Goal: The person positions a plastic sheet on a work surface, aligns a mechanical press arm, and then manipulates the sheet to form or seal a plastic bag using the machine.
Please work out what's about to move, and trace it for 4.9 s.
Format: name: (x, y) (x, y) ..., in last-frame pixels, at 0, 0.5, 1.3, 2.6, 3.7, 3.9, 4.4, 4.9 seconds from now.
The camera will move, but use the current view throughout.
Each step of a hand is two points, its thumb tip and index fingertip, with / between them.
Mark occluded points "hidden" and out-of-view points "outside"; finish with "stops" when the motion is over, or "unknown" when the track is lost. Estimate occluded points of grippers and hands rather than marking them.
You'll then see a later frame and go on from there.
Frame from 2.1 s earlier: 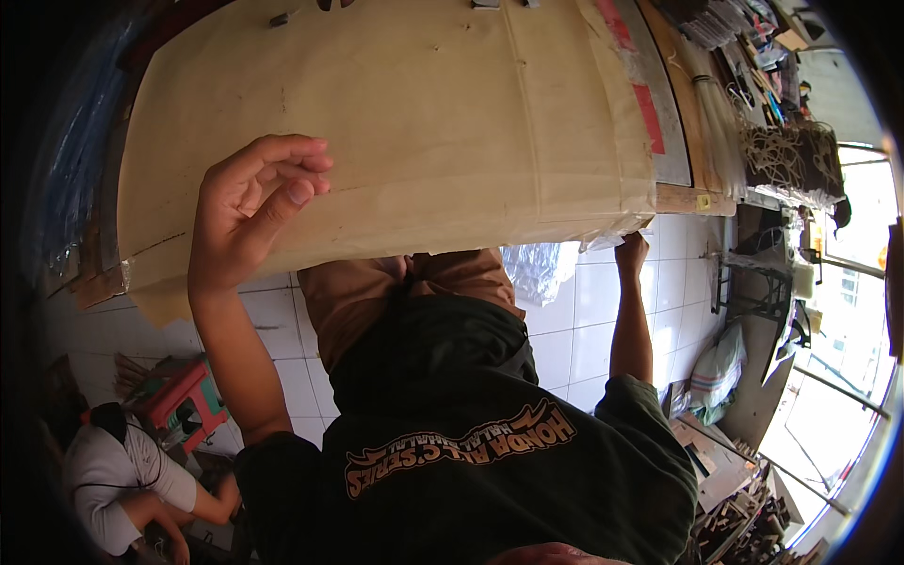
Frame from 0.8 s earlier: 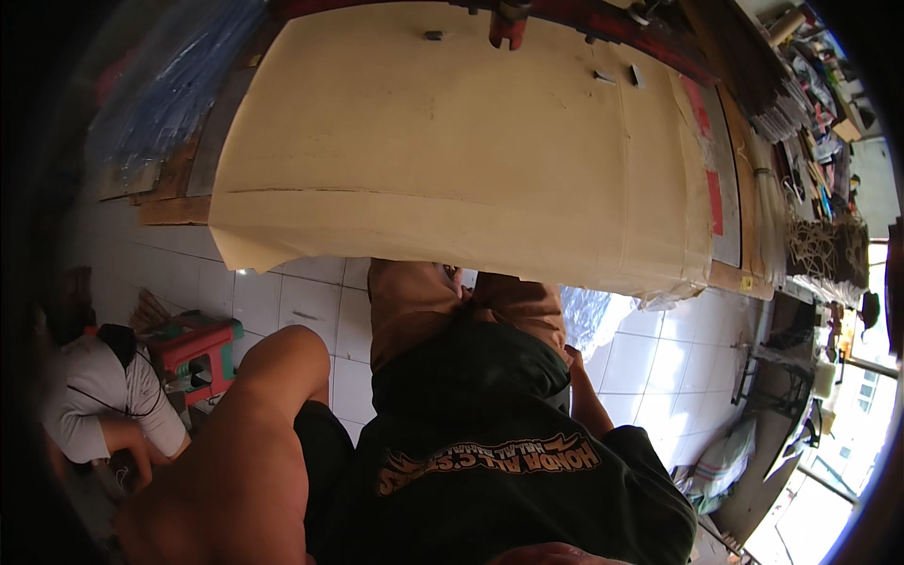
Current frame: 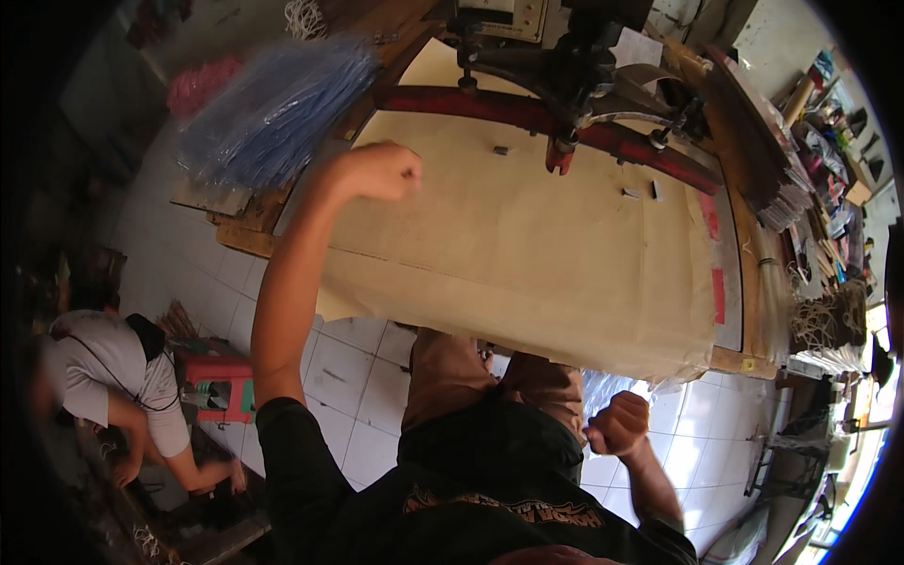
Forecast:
large beige sheet: (523, 233) (523, 233) (526, 185) (524, 191) (528, 208) (527, 207) (529, 206) (513, 209)
left hand: (406, 186)/(404, 187) (378, 84)/(374, 81) (395, 107)/(392, 92) (394, 112)/(388, 107) (383, 113)/(388, 105) (382, 112)/(386, 104) (386, 113)/(387, 106) (397, 108)/(390, 100)
right hand: (578, 426)/(598, 426) (517, 291)/(531, 278) (524, 290)/(530, 270) (525, 275)/(531, 261) (541, 211)/(556, 169) (543, 211)/(555, 168) (543, 217)/(558, 173) (549, 218)/(556, 180)

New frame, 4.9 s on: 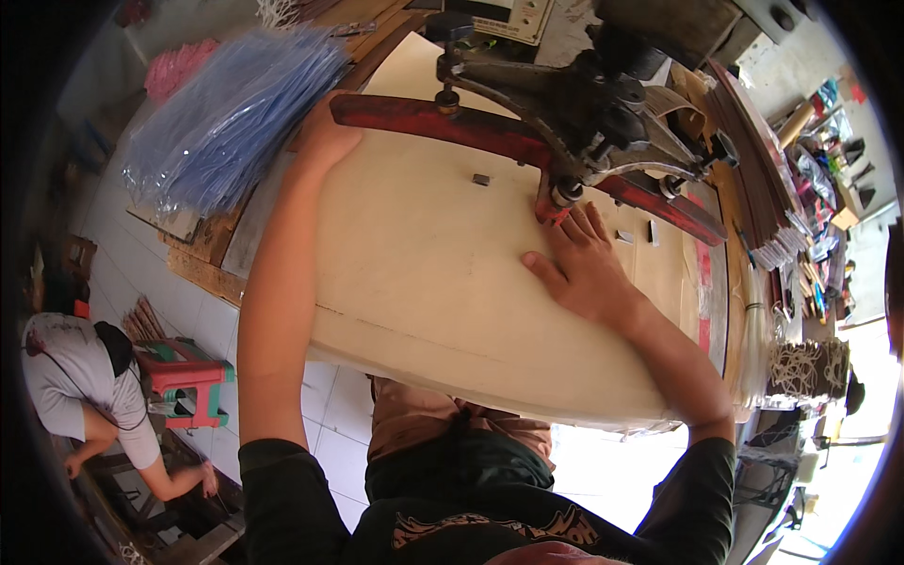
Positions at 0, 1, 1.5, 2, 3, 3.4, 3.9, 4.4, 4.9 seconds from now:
right hand: (528, 258)/(539, 211) (521, 246)/(518, 194) (514, 250)/(510, 196) (516, 252)/(509, 195) (515, 252)/(510, 194) (516, 251)/(514, 193) (510, 242)/(507, 187) (513, 242)/(511, 182) (522, 243)/(523, 184)

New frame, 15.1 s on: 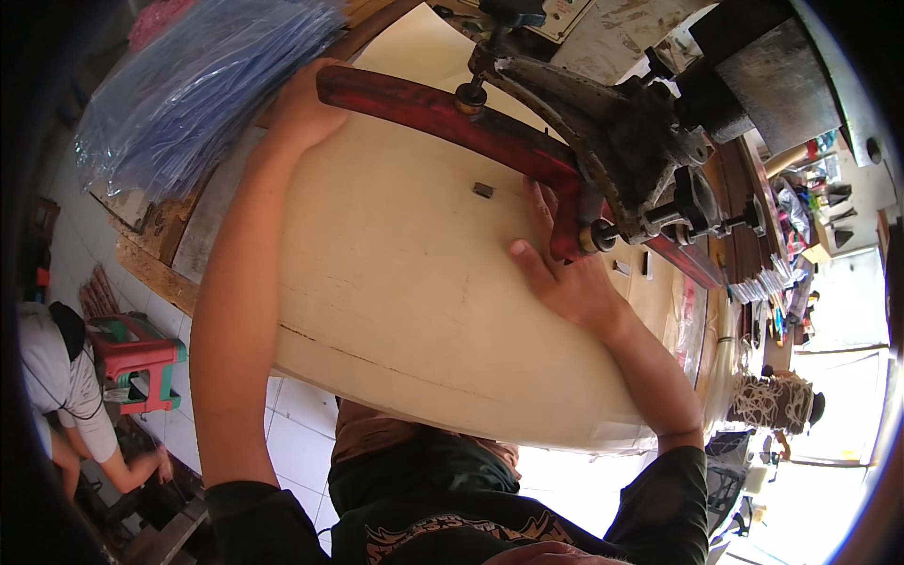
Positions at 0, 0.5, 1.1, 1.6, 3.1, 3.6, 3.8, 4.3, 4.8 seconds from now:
left hand: (345, 84)/(346, 79) (350, 89)/(348, 78) (361, 94)/(353, 72) (375, 108)/(372, 78) (494, 240)/(517, 183) (494, 243)/(522, 185) (494, 243)/(523, 184) (499, 238)/(529, 181) (501, 239)/(531, 181)
right hand: (513, 248)/(534, 181) (511, 251)/(532, 182) (512, 251)/(527, 181) (510, 258)/(519, 194) (508, 255)/(527, 190) (507, 256)/(526, 187) (507, 255)/(527, 187) (506, 258)/(532, 189) (502, 266)/(529, 186)

